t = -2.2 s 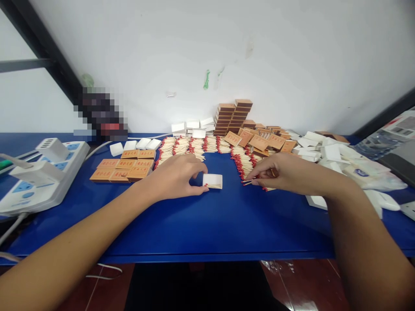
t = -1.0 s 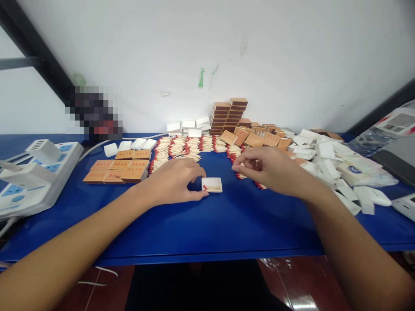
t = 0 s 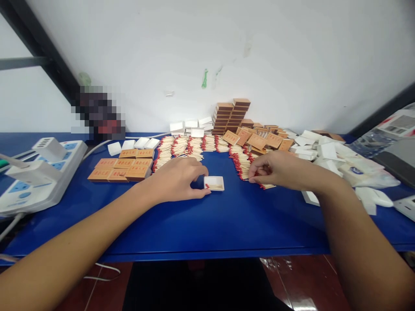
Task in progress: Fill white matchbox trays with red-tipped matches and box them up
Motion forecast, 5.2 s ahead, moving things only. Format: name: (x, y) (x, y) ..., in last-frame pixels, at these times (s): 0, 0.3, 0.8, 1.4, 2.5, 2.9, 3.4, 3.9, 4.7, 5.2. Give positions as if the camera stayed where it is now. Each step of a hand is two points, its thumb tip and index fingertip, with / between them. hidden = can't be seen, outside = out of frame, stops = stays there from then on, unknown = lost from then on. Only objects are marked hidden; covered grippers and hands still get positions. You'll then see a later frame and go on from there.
pinch of red-tipped matches: (248, 179) (247, 178) (247, 178) (219, 187) hidden hidden hidden hidden hidden hidden
pinch of red-tipped matches: hidden hidden hidden hidden (247, 176) (242, 177) (217, 186) hidden hidden hidden
right hand: (249, 181)/(256, 184) (247, 180)/(253, 183) (249, 179)/(252, 182) (221, 186)/(223, 189) (250, 178)/(251, 179) (243, 177)/(247, 181) (219, 184)/(220, 187) (248, 175)/(252, 178) (248, 179)/(252, 182) (245, 177)/(249, 179)

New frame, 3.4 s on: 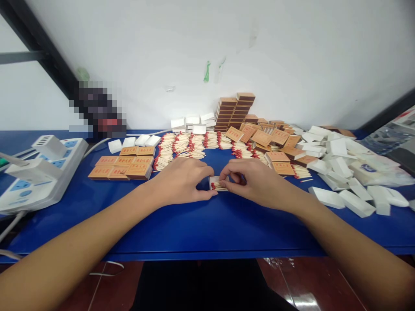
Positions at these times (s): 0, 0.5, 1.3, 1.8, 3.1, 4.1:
right hand: (222, 182)/(222, 185) (252, 172)/(255, 176) (251, 177)/(256, 180) (248, 175)/(252, 176) (250, 176)/(257, 176) (249, 176)/(255, 178)

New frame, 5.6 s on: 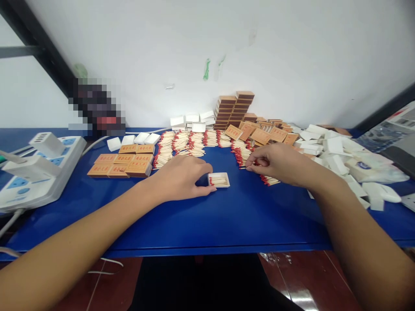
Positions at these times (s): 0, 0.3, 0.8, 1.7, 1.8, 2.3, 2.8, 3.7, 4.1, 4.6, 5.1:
pinch of red-tipped matches: (246, 168) (246, 167) (246, 168) (218, 178) hidden hidden hidden hidden hidden hidden hidden
right hand: (250, 168)/(251, 171) (251, 168)/(250, 171) (249, 168)/(249, 170) (218, 177)/(223, 180) (225, 170)/(230, 173) (251, 168)/(256, 169) (247, 166)/(252, 170) (244, 161)/(248, 164) (249, 168)/(253, 171) (249, 161)/(243, 157) (249, 170)/(253, 170)

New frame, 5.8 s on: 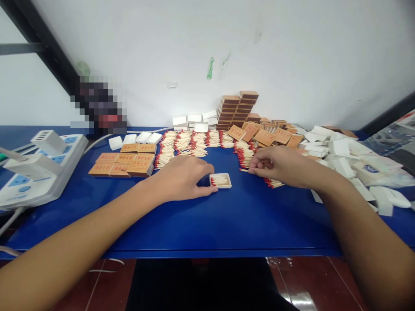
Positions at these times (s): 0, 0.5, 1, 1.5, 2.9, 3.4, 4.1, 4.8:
pinch of red-tipped matches: (246, 171) (221, 181) hidden hidden hidden hidden hidden hidden
pinch of red-tipped matches: hidden hidden hidden hidden (249, 165) (248, 165) (245, 168) (222, 181)
right hand: (249, 171)/(255, 174) (227, 179)/(229, 182) (255, 169)/(260, 172) (252, 172)/(256, 174) (253, 166)/(253, 170) (252, 165)/(250, 169) (245, 167)/(251, 172) (228, 179)/(231, 182)

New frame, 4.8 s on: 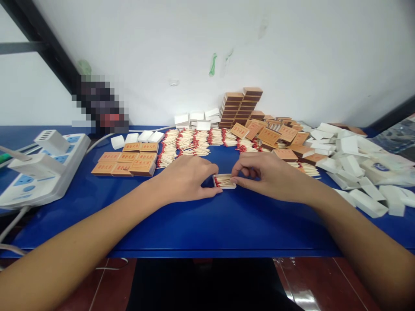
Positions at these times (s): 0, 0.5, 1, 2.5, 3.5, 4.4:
right hand: (231, 178)/(235, 181) (244, 162)/(248, 166) (254, 163)/(251, 167) (253, 162)/(253, 166) (251, 163)/(254, 167) (248, 163)/(254, 168)

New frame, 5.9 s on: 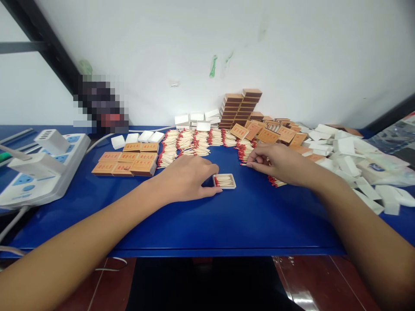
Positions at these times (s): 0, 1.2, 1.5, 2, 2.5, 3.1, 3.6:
pinch of red-tipped matches: hidden (248, 160) (248, 161) (240, 166) (225, 180) hidden hidden
right hand: (247, 164)/(252, 168) (251, 162)/(251, 165) (249, 161)/(249, 165) (240, 165)/(245, 170) (235, 171)/(238, 175) (245, 160)/(249, 165) (253, 159)/(252, 163)

